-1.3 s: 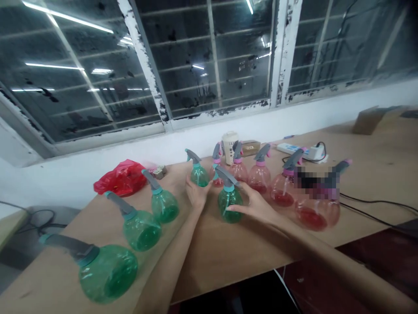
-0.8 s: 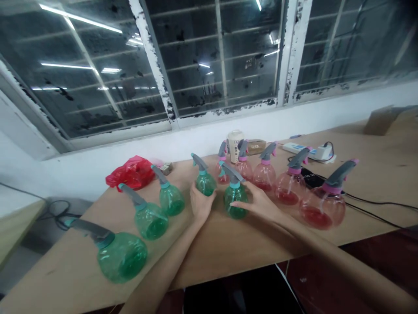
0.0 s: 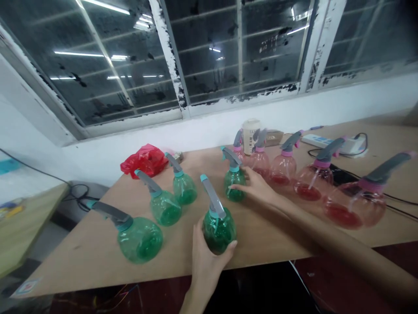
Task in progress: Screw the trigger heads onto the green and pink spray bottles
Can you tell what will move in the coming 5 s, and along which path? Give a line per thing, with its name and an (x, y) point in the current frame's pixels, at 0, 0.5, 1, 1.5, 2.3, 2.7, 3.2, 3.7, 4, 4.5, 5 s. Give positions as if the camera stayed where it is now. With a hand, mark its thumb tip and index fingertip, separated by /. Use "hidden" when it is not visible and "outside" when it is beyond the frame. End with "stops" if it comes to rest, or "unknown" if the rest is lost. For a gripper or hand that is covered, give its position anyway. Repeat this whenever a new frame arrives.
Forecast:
green spray bottle with grey trigger head: (219, 225) (221, 230) (221, 230) (244, 219) (254, 202) (259, 207) (267, 216) (265, 220) (265, 222) (263, 218) (262, 215)
green spray bottle with grey trigger head: (235, 181) (215, 167) (215, 162) stops
left hand: (230, 240)/(208, 216) (231, 244)/(206, 219) (231, 245)/(205, 219) (258, 240)/(230, 209) (234, 190)/(235, 192) (232, 192)/(234, 193) (233, 193)/(235, 192) (231, 196)/(234, 191) (231, 196)/(234, 191) (229, 193)/(227, 186) (230, 193)/(227, 188)
right hand: (231, 187)/(235, 170) (208, 171)/(214, 158) (215, 172)/(220, 155) (241, 214)/(238, 171) (242, 168)/(232, 171) (243, 170)/(239, 174) (244, 173)/(240, 182) (243, 174)/(236, 184) (243, 174)/(236, 183) (245, 172)/(242, 181) (246, 172)/(239, 180)

